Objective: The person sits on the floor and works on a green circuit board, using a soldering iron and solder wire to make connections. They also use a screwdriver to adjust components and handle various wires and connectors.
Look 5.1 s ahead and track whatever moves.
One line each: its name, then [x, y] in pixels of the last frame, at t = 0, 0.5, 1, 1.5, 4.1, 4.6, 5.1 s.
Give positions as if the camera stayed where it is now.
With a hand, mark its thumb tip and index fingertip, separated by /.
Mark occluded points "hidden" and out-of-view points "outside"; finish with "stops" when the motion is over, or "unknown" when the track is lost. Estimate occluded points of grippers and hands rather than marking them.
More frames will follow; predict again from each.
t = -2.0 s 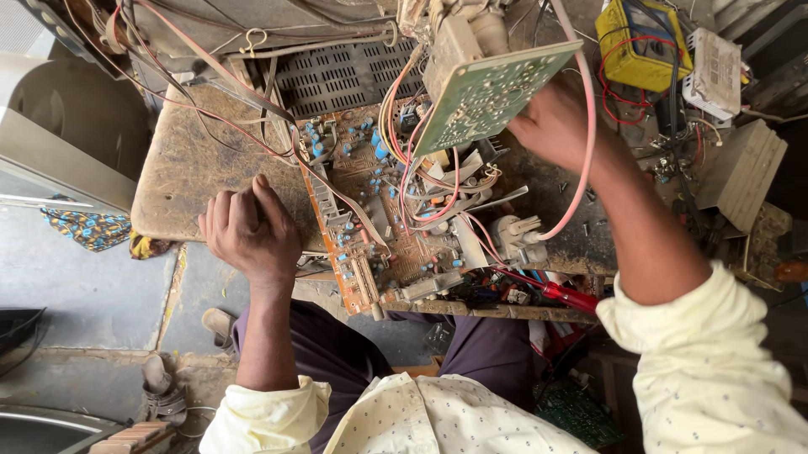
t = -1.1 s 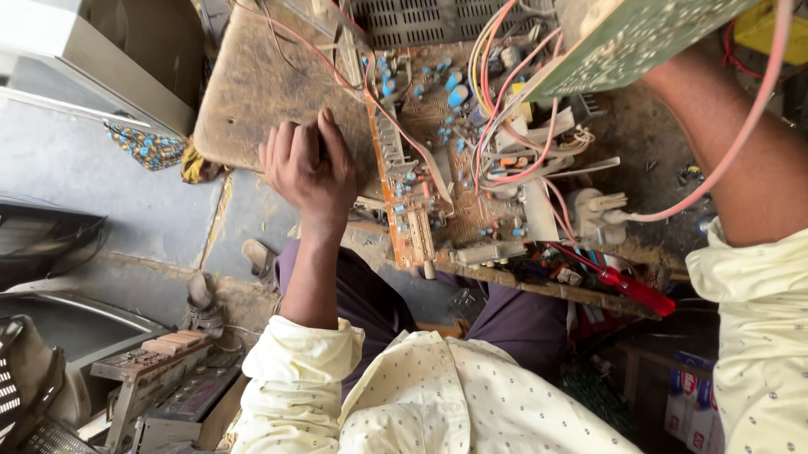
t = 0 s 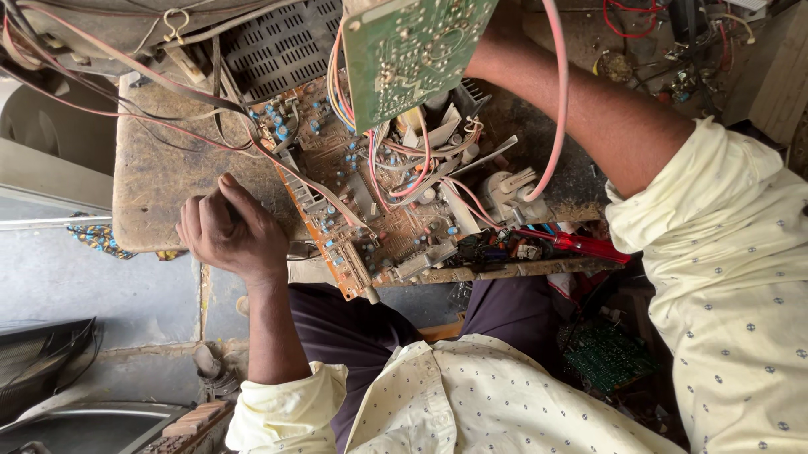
grey cable with white connector: hidden hidden hidden hidden [776, 216] [586, 297] [499, 285]
left hand: [222, 177]/[237, 217] [230, 173]/[244, 208] [235, 170]/[251, 205] [235, 171]/[250, 208] [197, 172]/[215, 216] [190, 223]/[201, 226] [474, 355]/[450, 308]
right hand: [421, 66]/[416, 50] [432, 39]/[428, 32] [433, 15]/[431, 17] [434, 13]/[441, 11] outside [722, 445]/[664, 416] [489, 322]/[493, 317]

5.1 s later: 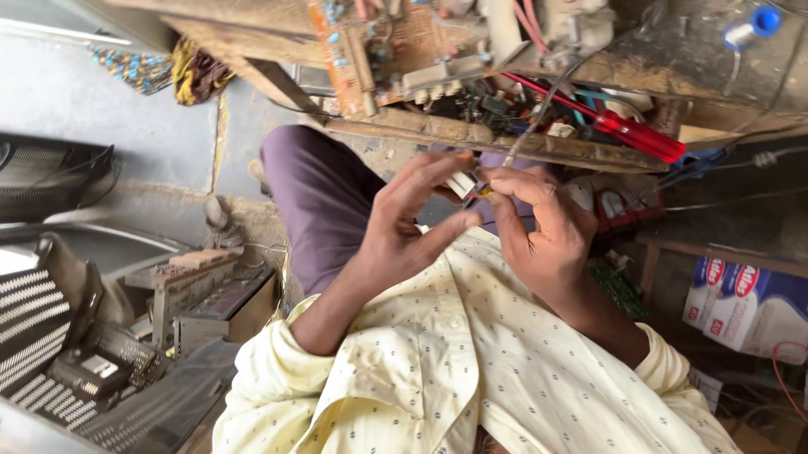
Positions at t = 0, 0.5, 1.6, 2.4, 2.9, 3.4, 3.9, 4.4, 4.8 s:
grey cable with white connector: [520, 143] [494, 158] [532, 184] [533, 191] [534, 187] [537, 197] [530, 199] stops
left hand: [469, 219]/[454, 158] [423, 204]/[427, 178] [439, 200]/[460, 193] [487, 207]/[489, 192] [469, 191]/[499, 205] [470, 207]/[495, 208] [457, 209]/[481, 191] [451, 207]/[468, 201] [470, 202]/[474, 191]
right hand: [496, 190]/[502, 180] [509, 160]/[510, 124] [546, 182]/[558, 168] [540, 189]/[552, 180] [549, 181]/[557, 173] [553, 188]/[562, 175] [550, 188]/[551, 176] [556, 182]/[561, 178] [542, 191]/[546, 176]

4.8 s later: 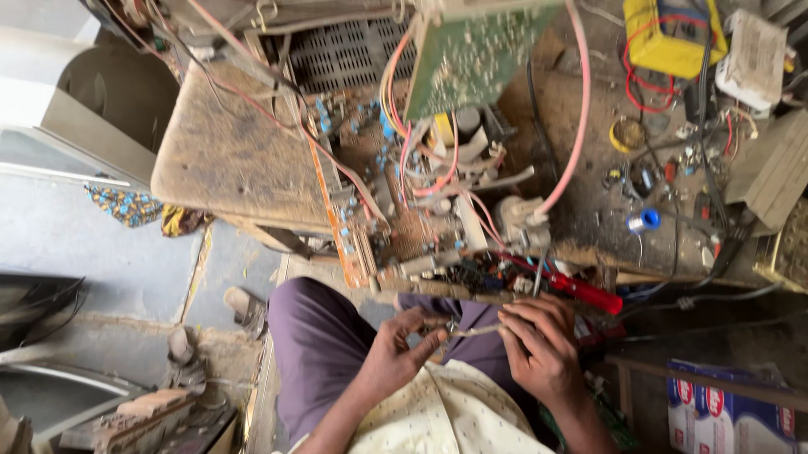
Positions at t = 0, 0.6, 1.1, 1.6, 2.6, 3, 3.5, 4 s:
grey cable with white connector: [492, 329] [483, 318] [475, 316] [518, 333] [525, 351] [527, 351] [554, 343] [639, 276]
left hand: [445, 335]/[447, 324] [441, 322]/[440, 320] [434, 324]/[434, 320] [444, 362]/[453, 329] [475, 360]/[479, 331] [479, 359]/[472, 322] [483, 366]/[477, 332] [283, 234]/[290, 239]
right hand: [502, 326]/[503, 314] [491, 311]/[495, 292] [491, 308]/[490, 290] [523, 325]/[530, 311] [503, 347]/[513, 342] [498, 351]/[505, 341] [528, 353]/[526, 348] [643, 292]/[638, 274]

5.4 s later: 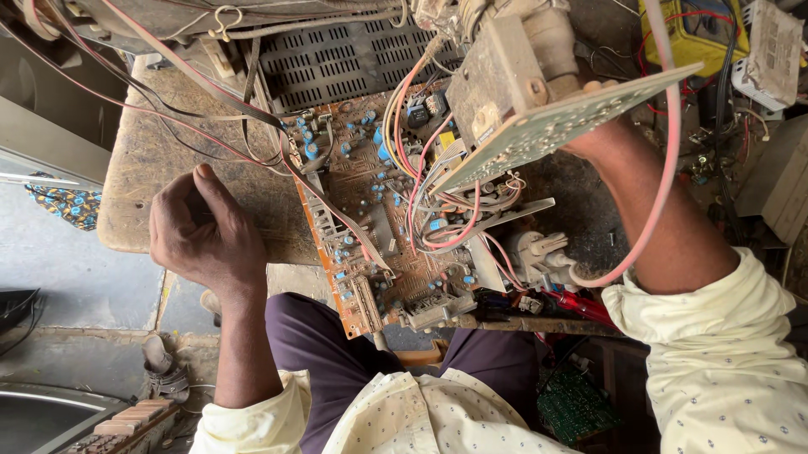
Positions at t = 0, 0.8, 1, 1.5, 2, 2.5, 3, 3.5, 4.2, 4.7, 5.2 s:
left hand: [198, 166]/[204, 181] [200, 168]/[205, 183] [200, 168]/[205, 183] [200, 168]/[206, 184] [201, 167]/[207, 183] [202, 167]/[207, 180] [208, 161]/[209, 176] stops
right hand: [529, 113]/[536, 105] [561, 82]/[521, 37] [501, 74]/[506, 22] [496, 64]/[511, 25] [493, 56]/[503, 21] [483, 56]/[487, 30] [545, 106]/[549, 83] [518, 108]/[511, 91] [435, 79]/[429, 67] [424, 78]/[442, 77] [422, 81]/[433, 77]

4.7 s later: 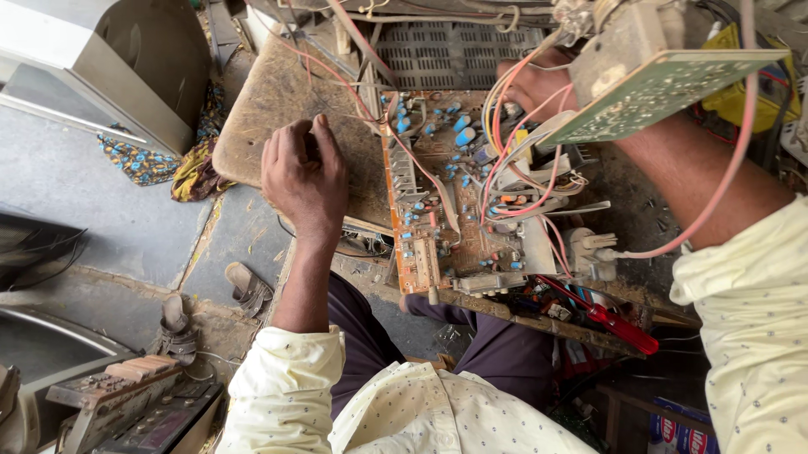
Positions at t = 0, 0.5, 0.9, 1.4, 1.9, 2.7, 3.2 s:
right hand: [499, 89]/[514, 91] [497, 91]/[506, 89] [488, 89]/[500, 85] [500, 88]/[505, 79] [507, 85]/[519, 77] [503, 65]/[500, 37] [630, 174]/[637, 130]

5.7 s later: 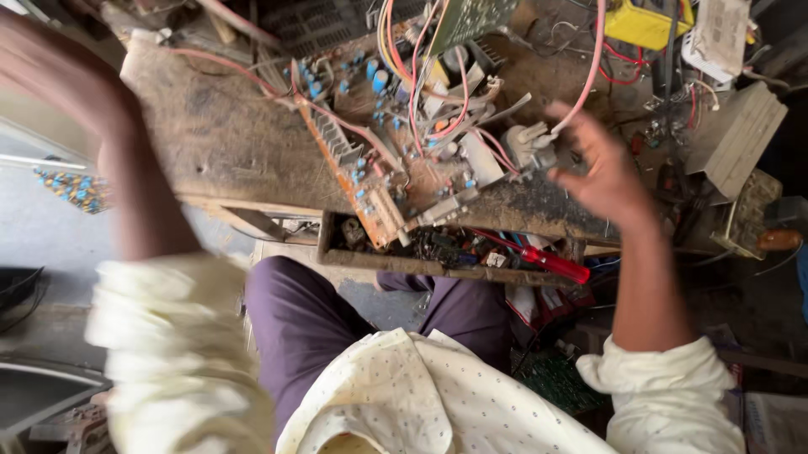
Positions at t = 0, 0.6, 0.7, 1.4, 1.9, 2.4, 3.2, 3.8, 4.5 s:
large circuit board, green and brown: [417, 132] [419, 126] [418, 127] [456, 179] [450, 155] [382, 161] [374, 141] stops
right hand: [550, 172]/[556, 103] [522, 173]/[528, 118] [521, 172]/[527, 121] [564, 247]/[569, 173] [612, 233]/[613, 140] [557, 141]/[525, 145] [513, 68]/[495, 86] [540, 93]/[513, 99] [511, 153]/[527, 146]

